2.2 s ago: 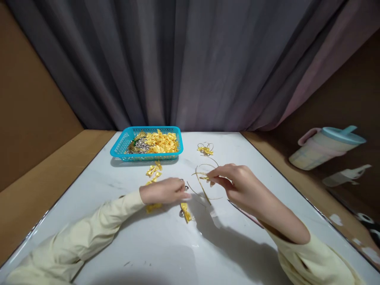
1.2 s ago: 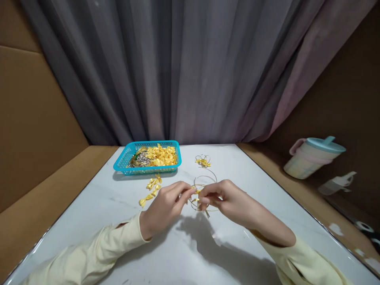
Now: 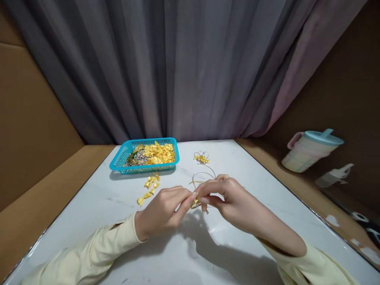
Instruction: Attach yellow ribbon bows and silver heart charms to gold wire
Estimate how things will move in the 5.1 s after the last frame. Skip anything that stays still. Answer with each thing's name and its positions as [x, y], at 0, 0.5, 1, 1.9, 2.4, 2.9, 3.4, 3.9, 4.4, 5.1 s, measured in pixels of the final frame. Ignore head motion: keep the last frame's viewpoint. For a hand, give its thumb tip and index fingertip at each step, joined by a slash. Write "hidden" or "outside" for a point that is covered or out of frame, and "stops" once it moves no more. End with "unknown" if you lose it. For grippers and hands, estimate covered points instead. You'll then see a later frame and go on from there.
yellow ribbon bow with silver charm: [195, 203] [193, 199] [194, 197] [198, 205] [198, 199] [197, 196] [194, 187] [188, 177] [190, 183] [194, 192]
gold wire strand: [196, 206] [198, 207] [200, 212] [202, 223] [205, 215] [203, 209] [193, 201] [193, 198] [192, 194] [199, 196]
left hand: [192, 196]/[191, 210] [195, 202]/[195, 208] [193, 202]/[193, 210] [194, 208]/[193, 217] [194, 202]/[195, 209] [194, 199]/[195, 206] [190, 191]/[191, 196] [184, 186]/[186, 191] [186, 189]/[186, 198] [190, 200]/[189, 209]
right hand: [206, 198]/[199, 212] [208, 201]/[202, 212] [215, 205]/[202, 209] [200, 207]/[206, 210] [201, 198]/[205, 207] [202, 195]/[203, 203] [196, 196]/[196, 206] [197, 185]/[194, 191] [204, 172]/[198, 163] [223, 185]/[209, 197]

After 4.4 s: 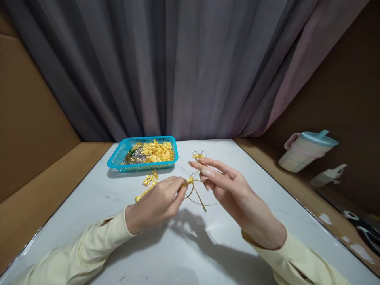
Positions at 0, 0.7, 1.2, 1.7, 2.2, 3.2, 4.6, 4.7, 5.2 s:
yellow ribbon bow with silver charm: [189, 181] [194, 190] [197, 197] [198, 201] [200, 205] [201, 205] [197, 188] [197, 190] [195, 194]
gold wire strand: [191, 192] [198, 194] [196, 207] [197, 211] [199, 212] [201, 212] [198, 197] [197, 199] [197, 205]
left hand: [185, 187]/[185, 196] [189, 198]/[188, 207] [192, 205]/[189, 215] [193, 207]/[189, 218] [193, 212]/[189, 223] [195, 213]/[192, 222] [189, 196]/[195, 202] [190, 198]/[195, 204] [188, 199]/[192, 208]
right hand: [204, 171]/[198, 162] [222, 184]/[208, 196] [215, 187]/[207, 201] [220, 190]/[207, 203] [219, 196]/[204, 204] [217, 200]/[214, 196] [204, 185]/[205, 182] [205, 187]/[206, 185] [211, 198]/[199, 198]

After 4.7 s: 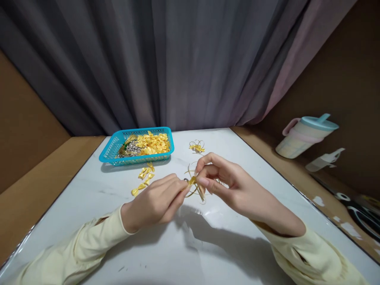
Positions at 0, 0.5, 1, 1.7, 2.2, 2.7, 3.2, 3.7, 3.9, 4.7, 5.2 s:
yellow ribbon bow with silver charm: [192, 181] [190, 185] [189, 175] [187, 173] [181, 167] [182, 168] [178, 160] [175, 161] [181, 169] [188, 185] [189, 189]
gold wire strand: [192, 191] [192, 197] [191, 187] [189, 185] [185, 176] [183, 177] [181, 172] [177, 170] [182, 176] [191, 196] [192, 199]
left hand: [185, 190]/[191, 195] [183, 191]/[187, 200] [181, 184]/[186, 189] [179, 178]/[181, 185] [177, 176]/[181, 180] [177, 173]/[178, 180] [171, 169]/[175, 172] [171, 167]/[174, 173] [177, 176]/[179, 182] [186, 186]/[182, 195] [185, 188]/[183, 199]
right hand: [200, 177]/[201, 176] [206, 189]/[194, 190] [209, 174]/[200, 171] [227, 150]/[223, 164] [201, 161]/[207, 171] [205, 170]/[205, 173] [165, 201]/[163, 199] [204, 151]/[196, 142] [211, 146]/[208, 129] [206, 153]/[203, 156] [208, 167]/[200, 176]

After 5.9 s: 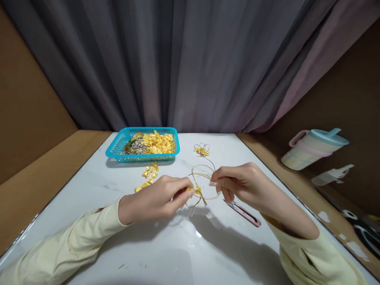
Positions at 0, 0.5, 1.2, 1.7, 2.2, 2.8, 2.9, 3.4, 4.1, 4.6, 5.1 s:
yellow ribbon bow with silver charm: [197, 190] [199, 195] [202, 205] [203, 205] [199, 197] [193, 184] [192, 183] [195, 175] [195, 176] [196, 179] [194, 175]
gold wire strand: [201, 198] [201, 202] [207, 211] [208, 212] [201, 207] [197, 195] [197, 193] [197, 187] stops
left hand: [193, 192]/[187, 202] [195, 198]/[190, 208] [196, 210]/[192, 219] [198, 212]/[190, 222] [195, 201]/[196, 209] [192, 188]/[196, 192] [191, 187]/[195, 191] [189, 184]/[193, 187] [190, 189]/[194, 192] [190, 191]/[197, 189] [190, 185]/[194, 187]
right hand: [220, 180]/[212, 189] [221, 186]/[210, 198] [231, 198]/[210, 205] [233, 205]/[213, 213] [206, 190]/[206, 192] [206, 186]/[197, 198] [210, 191]/[192, 188] [205, 179]/[202, 175] [197, 179]/[195, 176] [199, 182]/[195, 186] [214, 201]/[212, 217]

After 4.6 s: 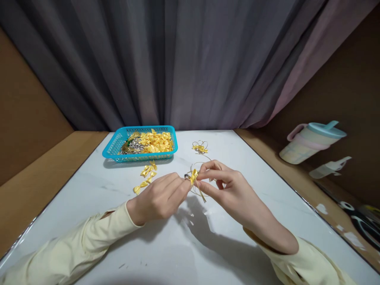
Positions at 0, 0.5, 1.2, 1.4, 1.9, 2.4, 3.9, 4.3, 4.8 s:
yellow ribbon bow with silver charm: [193, 177] [191, 173] [188, 168] [190, 170] [189, 169] [191, 172] [190, 188] [188, 191] [185, 186]
gold wire strand: [195, 188] [194, 186] [191, 179] [194, 182] [193, 182] [194, 183] [192, 197] [195, 194] [186, 195]
left hand: [188, 189]/[194, 187] [187, 183]/[191, 185] [185, 174]/[186, 179] [185, 176]/[186, 181] [183, 172]/[182, 180] [186, 175]/[185, 185] [191, 186]/[186, 197] [189, 192]/[182, 202] [185, 185]/[176, 197]
right hand: [196, 180]/[192, 184] [212, 198]/[210, 214] [211, 216]/[203, 226] [216, 205]/[204, 209] [240, 205]/[237, 211] [239, 180]/[226, 178] [195, 190]/[197, 188] [202, 196]/[207, 193] [211, 196]/[214, 192]

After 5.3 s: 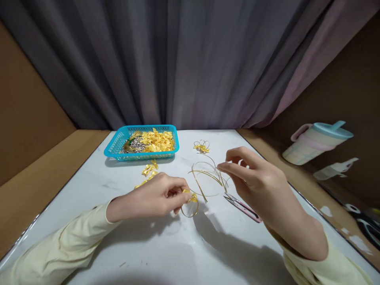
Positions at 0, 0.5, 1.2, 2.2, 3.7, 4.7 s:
yellow ribbon bow with silver charm: [191, 196] [197, 198] [202, 200] [198, 189] [190, 172] [187, 169]
gold wire strand: [190, 209] [202, 208] [211, 209] [204, 205] [194, 185] [192, 181]
left hand: [190, 195]/[183, 207] [192, 202]/[189, 213] [193, 207]/[192, 219] [189, 197]/[195, 207] [184, 183]/[189, 187] [183, 174]/[183, 181]
right hand: [229, 166]/[219, 174] [224, 185]/[218, 194] [215, 190]/[213, 191] [220, 201]/[201, 186] [203, 182]/[203, 194] [209, 216]/[203, 235]

